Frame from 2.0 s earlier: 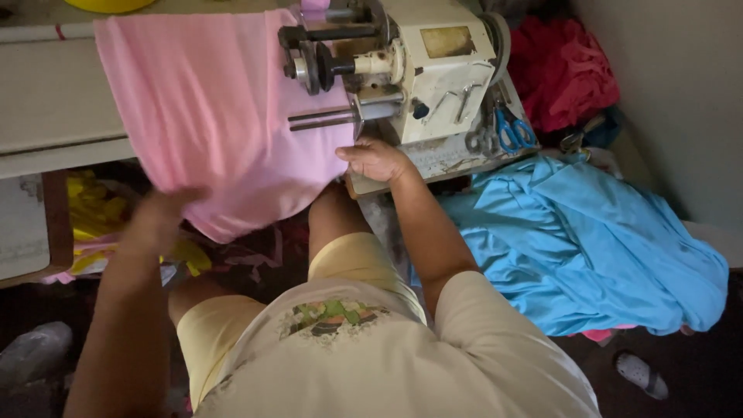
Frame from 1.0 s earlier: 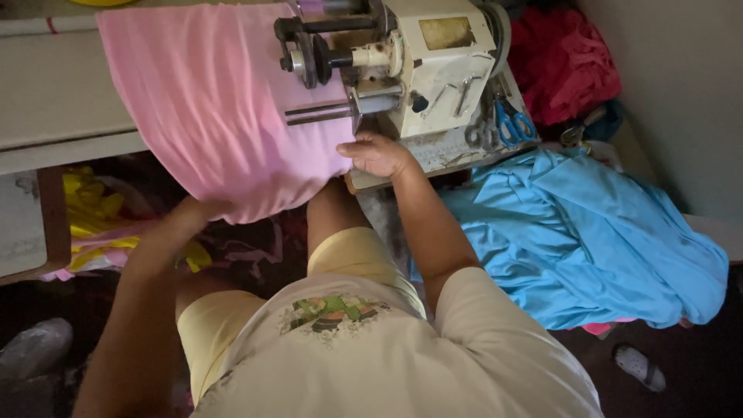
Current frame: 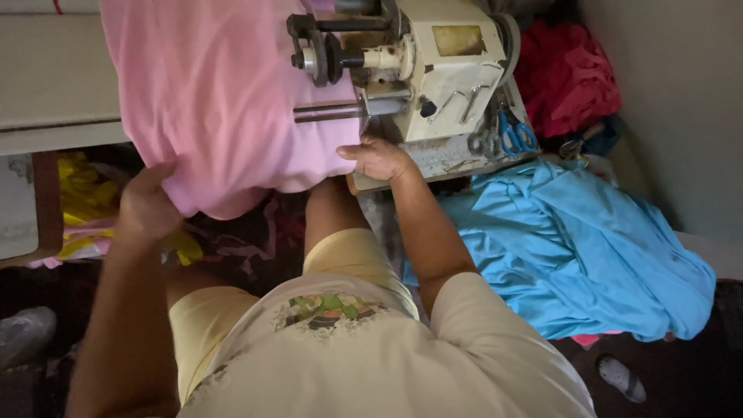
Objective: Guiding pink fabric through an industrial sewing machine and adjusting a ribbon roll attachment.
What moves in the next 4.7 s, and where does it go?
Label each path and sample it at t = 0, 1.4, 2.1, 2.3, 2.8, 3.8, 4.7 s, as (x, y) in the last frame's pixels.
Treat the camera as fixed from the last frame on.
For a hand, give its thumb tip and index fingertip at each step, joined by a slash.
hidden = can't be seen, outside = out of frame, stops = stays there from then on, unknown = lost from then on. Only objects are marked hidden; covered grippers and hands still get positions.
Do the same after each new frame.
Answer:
left hand: (187, 171)/(188, 170) (179, 179)/(180, 173) (198, 186)/(190, 176) (190, 183)/(198, 166) (196, 186)/(200, 175) (241, 176)/(243, 185) (188, 147)/(179, 161)
right hand: (339, 151)/(339, 161) (337, 148)/(324, 147) (341, 147)/(327, 156) (340, 143)/(335, 156) (347, 149)/(335, 141) (346, 147)/(335, 138) (343, 153)/(328, 155)

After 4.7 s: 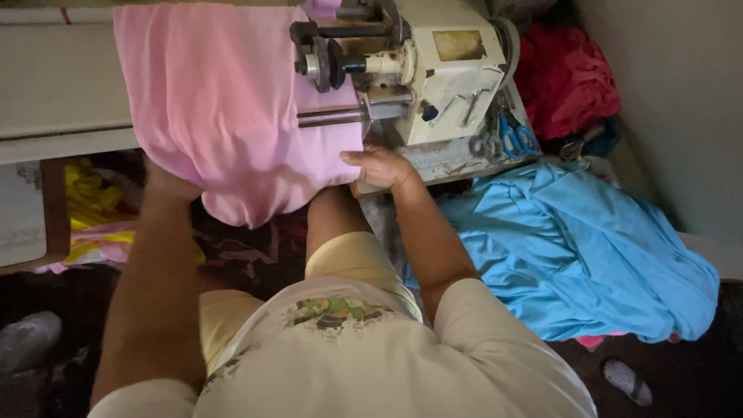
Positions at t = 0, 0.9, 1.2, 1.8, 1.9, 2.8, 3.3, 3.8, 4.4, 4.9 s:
pink fabric: (232, 110) (222, 108) (223, 107) (231, 113) (232, 111) (243, 113) (242, 102) (240, 134) (236, 130) (225, 115)
left hand: (190, 151)/(182, 166) (192, 185)/(191, 182) (170, 195)/(170, 170) (240, 214)/(218, 200) (230, 209)/(213, 196) (200, 162)/(206, 153) (191, 179)/(178, 170) (154, 253)/(159, 232) (187, 227)/(194, 226) (202, 223)/(181, 222)
right hand: (344, 156)/(330, 159) (344, 161)/(332, 160) (343, 154)/(339, 176) (352, 155)/(343, 154) (351, 154)/(341, 152) (346, 155)/(345, 177) (346, 142)/(346, 151) (358, 166)/(351, 172) (340, 165)/(338, 168) (347, 154)/(338, 146)

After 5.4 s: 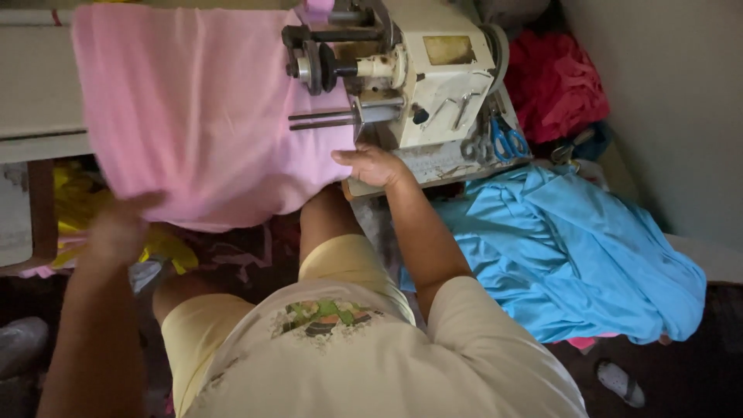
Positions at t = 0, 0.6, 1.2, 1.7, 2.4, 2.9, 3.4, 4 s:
left hand: (166, 206)/(148, 198) (192, 213)/(192, 208) (164, 189)/(158, 180) (214, 211)/(213, 213) (195, 211)/(193, 187) (214, 209)/(210, 202) (173, 193)/(177, 193) (200, 216)/(201, 216)
right hand: (335, 154)/(327, 169) (335, 151)/(331, 157) (337, 147)/(328, 149) (339, 149)/(326, 141) (343, 146)/(331, 143) (341, 155)/(333, 159) (339, 149)/(335, 158) (337, 157)/(327, 166)

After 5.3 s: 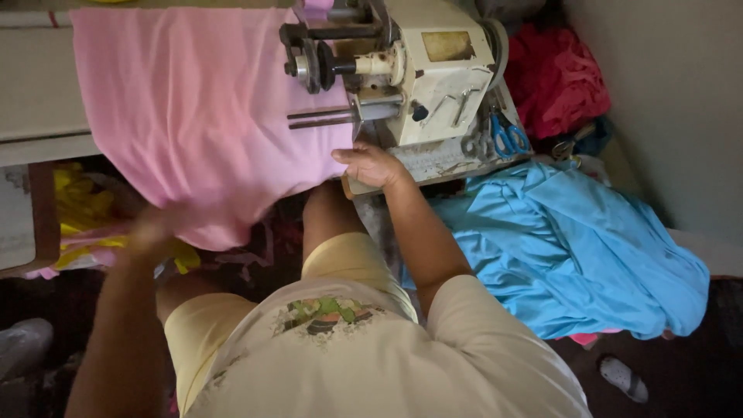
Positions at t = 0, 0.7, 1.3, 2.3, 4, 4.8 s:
left hand: (181, 204)/(182, 206) (173, 197)/(163, 207) (161, 211)/(161, 189) (195, 213)/(185, 209) (197, 203)/(183, 207) (190, 226)/(198, 199)
right hand: (336, 155)/(340, 168) (346, 144)/(330, 145) (342, 155)/(345, 164) (338, 150)/(351, 160) (333, 155)/(336, 183) (340, 155)/(329, 153)

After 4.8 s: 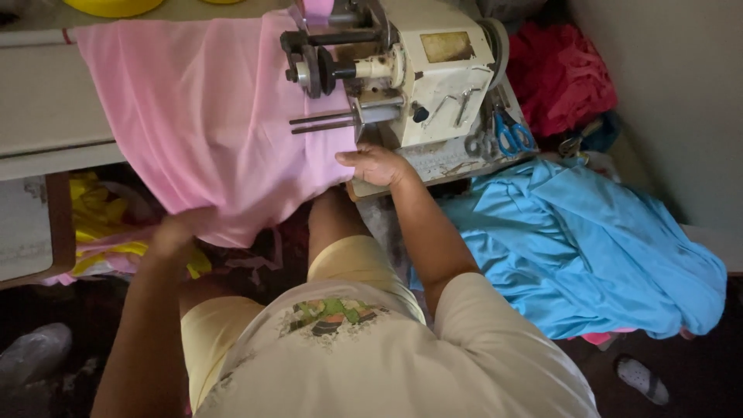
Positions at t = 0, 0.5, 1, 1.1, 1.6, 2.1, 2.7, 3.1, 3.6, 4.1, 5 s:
pink fabric: (221, 123) (223, 124) (227, 123) (227, 127) (228, 117) (235, 117) (232, 116) (231, 119) (225, 119) (218, 121) (223, 118)
left hand: (199, 231)/(206, 204) (191, 204)/(185, 186) (212, 222)/(210, 205) (218, 215)/(209, 199) (196, 197)/(197, 190) (211, 205)/(210, 190) (186, 190)/(184, 177) (204, 208)/(192, 200) (183, 204)/(186, 194) (189, 195)/(193, 200) (186, 203)/(187, 194)
right hand: (343, 159)/(333, 156) (343, 155)/(334, 149) (344, 156)/(336, 151) (344, 157)/(335, 152) (342, 158)/(333, 150) (342, 160)/(330, 150) (339, 156)/(328, 149) (339, 161)/(327, 153) (344, 152)/(331, 158) (339, 160)/(353, 171) (342, 153)/(361, 159)

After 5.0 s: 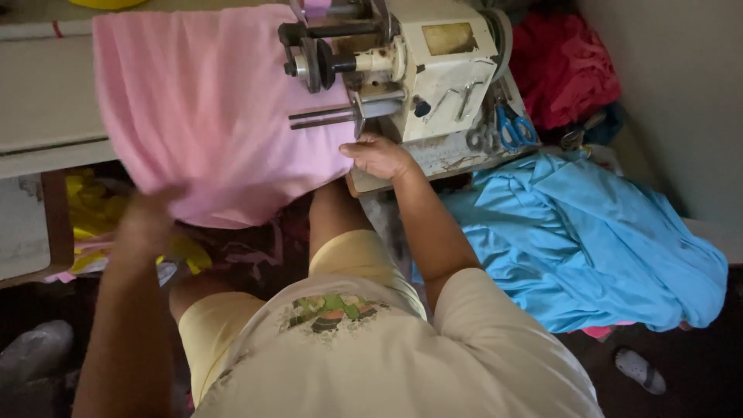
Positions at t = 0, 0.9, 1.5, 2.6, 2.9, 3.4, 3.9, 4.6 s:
left hand: (184, 200)/(186, 191) (187, 180)/(167, 196) (183, 192)/(184, 187) (191, 188)/(189, 182) (194, 203)/(197, 183) (210, 185)/(202, 170) (192, 182)/(189, 166) (187, 214)/(193, 196)
right hand: (342, 149)/(361, 155) (341, 147)/(327, 141) (341, 152)/(335, 156) (336, 154)/(325, 155) (337, 153)/(326, 152) (341, 153)/(332, 152) (342, 155)/(333, 147) (345, 160)/(331, 159)

